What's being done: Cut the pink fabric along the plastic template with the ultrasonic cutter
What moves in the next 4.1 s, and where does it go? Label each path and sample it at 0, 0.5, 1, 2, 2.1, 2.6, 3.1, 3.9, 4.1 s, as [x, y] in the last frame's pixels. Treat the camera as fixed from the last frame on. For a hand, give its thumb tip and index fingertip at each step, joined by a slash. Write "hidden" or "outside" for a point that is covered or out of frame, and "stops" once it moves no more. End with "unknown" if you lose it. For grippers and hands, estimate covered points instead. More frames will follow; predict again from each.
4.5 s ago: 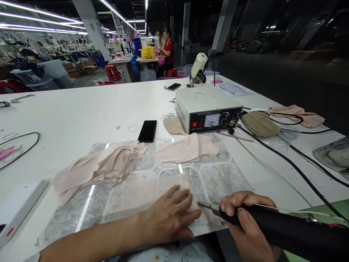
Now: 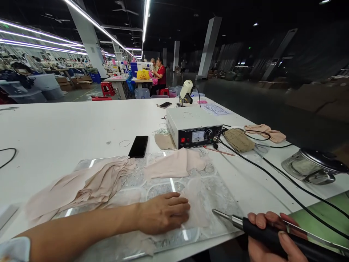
black ultrasonic cutter with metal tip: [278, 240] [267, 227] [266, 232] [278, 222] [275, 219] [269, 213] [265, 208] [263, 200] [262, 200]
thin pink fabric piece: [187, 210] [183, 211] [183, 215] [183, 221] stops
left hand: [182, 226]/[187, 219] [179, 227]/[185, 223] [178, 234]/[183, 232] [197, 207]/[202, 200] stops
right hand: [277, 229]/[280, 220] [253, 214]/[255, 208] [241, 213]/[247, 207] [270, 213]/[278, 206] [269, 212]/[277, 205] [265, 207]/[271, 200] [256, 199]/[263, 195] [249, 192]/[255, 188] [248, 192]/[254, 187]

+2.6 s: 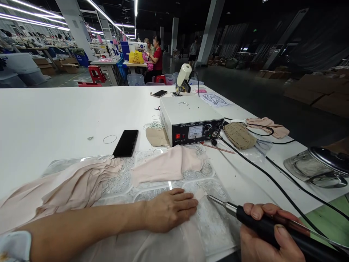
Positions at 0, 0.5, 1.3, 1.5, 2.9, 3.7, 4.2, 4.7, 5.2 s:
black ultrasonic cutter with metal tip: [279, 235] [275, 230] [274, 222] [272, 221] [277, 232] [282, 227] [295, 240] [302, 249] [284, 248]
thin pink fabric piece: [174, 234] [175, 234] [174, 234] [174, 234] [173, 238] [173, 240] [181, 217] [178, 215] [168, 209]
left hand: [191, 218]/[196, 212] [190, 217]/[196, 211] [190, 218]/[196, 212] [190, 218]/[195, 212] [189, 217]/[195, 212] [193, 226]/[197, 214] [178, 234]/[180, 233] [181, 240]/[185, 232] [174, 228]/[183, 226]
right hand: [274, 227]/[282, 218] [264, 218]/[273, 213] [255, 208]/[263, 204] [255, 207]/[262, 203] [253, 214]/[260, 209] [254, 209]/[262, 205] [263, 215]/[272, 210] [272, 221]/[279, 216] [265, 230]/[271, 221]

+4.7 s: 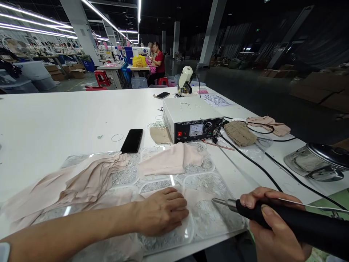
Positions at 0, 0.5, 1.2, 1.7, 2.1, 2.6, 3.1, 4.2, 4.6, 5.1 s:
black ultrasonic cutter with metal tip: [285, 221] [272, 225] [288, 230] [284, 232] [277, 223] [268, 213] [260, 208] [246, 194] [242, 191] [244, 189]
thin pink fabric piece: [180, 202] [171, 197] [166, 197] [165, 195] [163, 196] [166, 196] [165, 196] stops
left hand: [182, 223]/[186, 217] [177, 213]/[184, 212] [194, 221]/[197, 206] [205, 234]/[204, 204] [204, 234]/[204, 205] [205, 234]/[204, 205] [207, 235]/[203, 204] stops
right hand: [261, 201]/[267, 197] [256, 211]/[262, 204] [263, 210]/[266, 208] [264, 219]/[269, 212] unknown

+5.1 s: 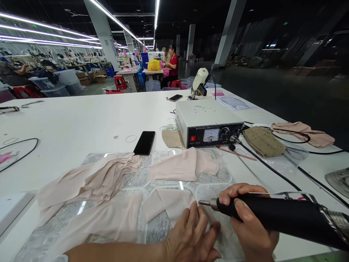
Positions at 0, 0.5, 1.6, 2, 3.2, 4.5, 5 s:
black ultrasonic cutter with metal tip: [275, 213] hidden outside outside outside outside outside
thin pink fabric piece: [173, 204] [177, 201] [181, 223] [181, 227] [182, 225] [181, 223] [181, 227]
left hand: [223, 258]/[218, 220] [190, 204]/[194, 205] [206, 228]/[212, 228] [208, 230]/[215, 236] [214, 233]/[213, 234] [212, 239]/[214, 241] [209, 237]/[209, 242]

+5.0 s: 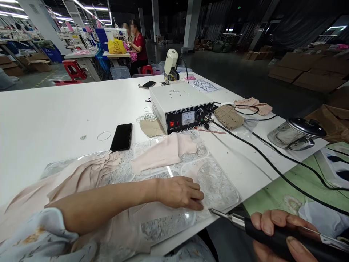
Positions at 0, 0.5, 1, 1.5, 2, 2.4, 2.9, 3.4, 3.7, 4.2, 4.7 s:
black ultrasonic cutter with metal tip: [284, 240] [284, 237] [286, 238] [289, 241] [308, 251] [313, 252] [305, 245] [294, 234] [297, 235] [306, 248] [304, 246]
left hand: [196, 205]/[196, 209] [196, 205]/[197, 209] [197, 205]/[198, 208] [199, 206]/[198, 207] [198, 204]/[200, 204] [195, 201]/[200, 200] [193, 199]/[199, 198] [194, 200]/[199, 198] [194, 199]/[200, 198] [195, 199]/[201, 198] [194, 197]/[199, 194]
right hand: [289, 230]/[292, 228] [283, 225]/[287, 224] [276, 224]/[283, 225] [273, 227]/[278, 227] [274, 225]/[279, 226] [277, 227]/[281, 227] [279, 225]/[282, 224] [262, 212]/[267, 212] [260, 211]/[268, 213] [263, 220]/[268, 220] [263, 220]/[272, 222]

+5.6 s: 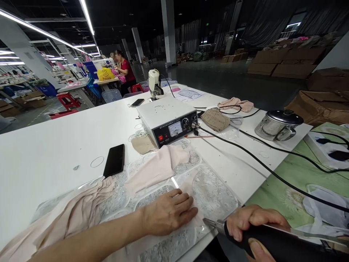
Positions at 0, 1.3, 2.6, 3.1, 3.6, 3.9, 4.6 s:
black ultrasonic cutter with metal tip: hidden [259, 213] [263, 194] [257, 190] [267, 207] [262, 212] [265, 207]

